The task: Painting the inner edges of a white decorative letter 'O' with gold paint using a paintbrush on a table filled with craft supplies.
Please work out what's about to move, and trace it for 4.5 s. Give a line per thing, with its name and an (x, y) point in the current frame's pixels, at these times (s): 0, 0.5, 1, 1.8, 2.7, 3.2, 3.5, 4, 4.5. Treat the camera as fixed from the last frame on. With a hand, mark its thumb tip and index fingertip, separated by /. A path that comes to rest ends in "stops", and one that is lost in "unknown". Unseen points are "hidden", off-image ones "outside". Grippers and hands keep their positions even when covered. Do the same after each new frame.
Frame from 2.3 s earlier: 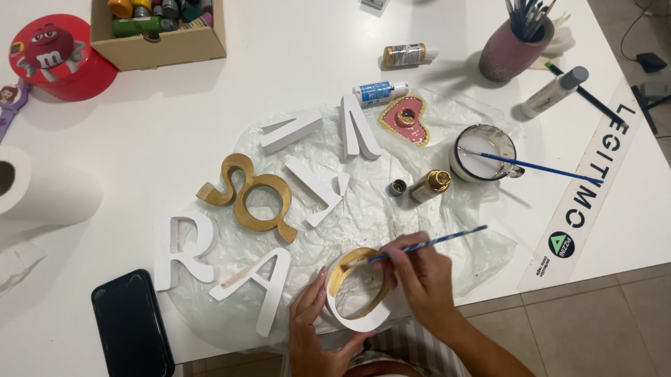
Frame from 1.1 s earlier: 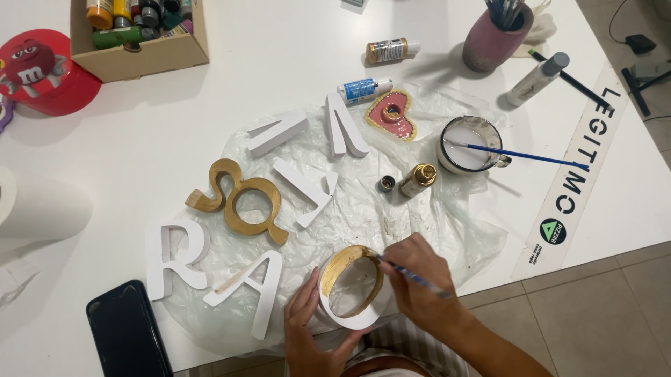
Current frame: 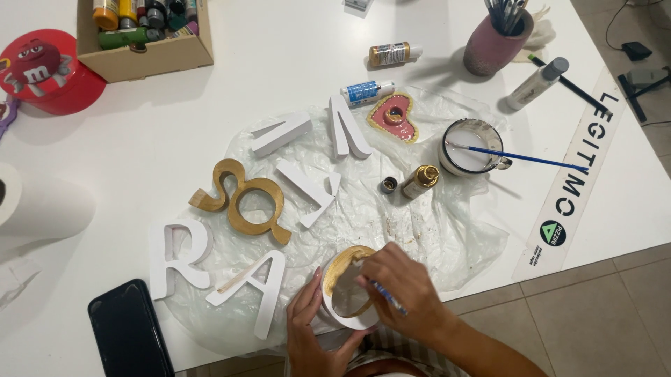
blue paintbrush with paint-speckled handle: (382, 290) (399, 246) (408, 246) (469, 255) (400, 347) (419, 346) (448, 341) (435, 298) (456, 326)
right hand: (358, 275)/(361, 278) (377, 256)/(369, 261) (386, 250)/(377, 254) (440, 251)/(436, 256) (365, 326)/(355, 324) (394, 338)/(378, 335) (417, 333)/(399, 336) (417, 298)/(406, 305) (437, 321)/(425, 315)

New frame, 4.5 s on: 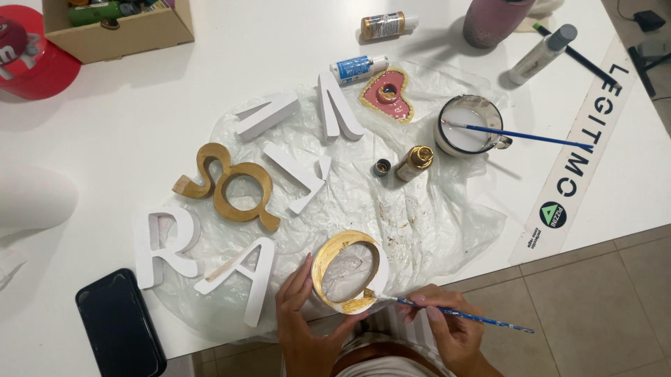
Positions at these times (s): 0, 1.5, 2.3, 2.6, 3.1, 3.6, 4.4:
blue paintbrush with paint-speckled handle: (449, 311) (457, 252) (444, 269) (427, 283) (438, 277) (420, 309) (452, 289)
right hand: (430, 307)/(418, 301) (429, 255)/(419, 265) (413, 275)/(403, 281) (397, 289)/(388, 292) (405, 278)/(392, 286) (379, 307)/(374, 306) (417, 287)/(412, 290)

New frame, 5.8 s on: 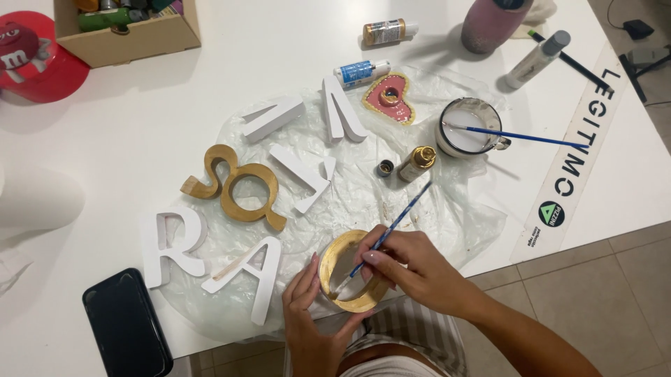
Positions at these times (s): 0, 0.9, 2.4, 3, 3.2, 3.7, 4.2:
blue paintbrush with paint-speckled handle: (383, 239) (370, 227) (406, 224) (460, 223) (451, 233) (479, 246) (393, 305)
right hand: (369, 253)/(357, 264) (356, 240)/(346, 256) (380, 233)/(369, 237) (426, 225)/(419, 224) (419, 235)/(410, 236) (443, 245)/(430, 246) (363, 286)/(358, 275)

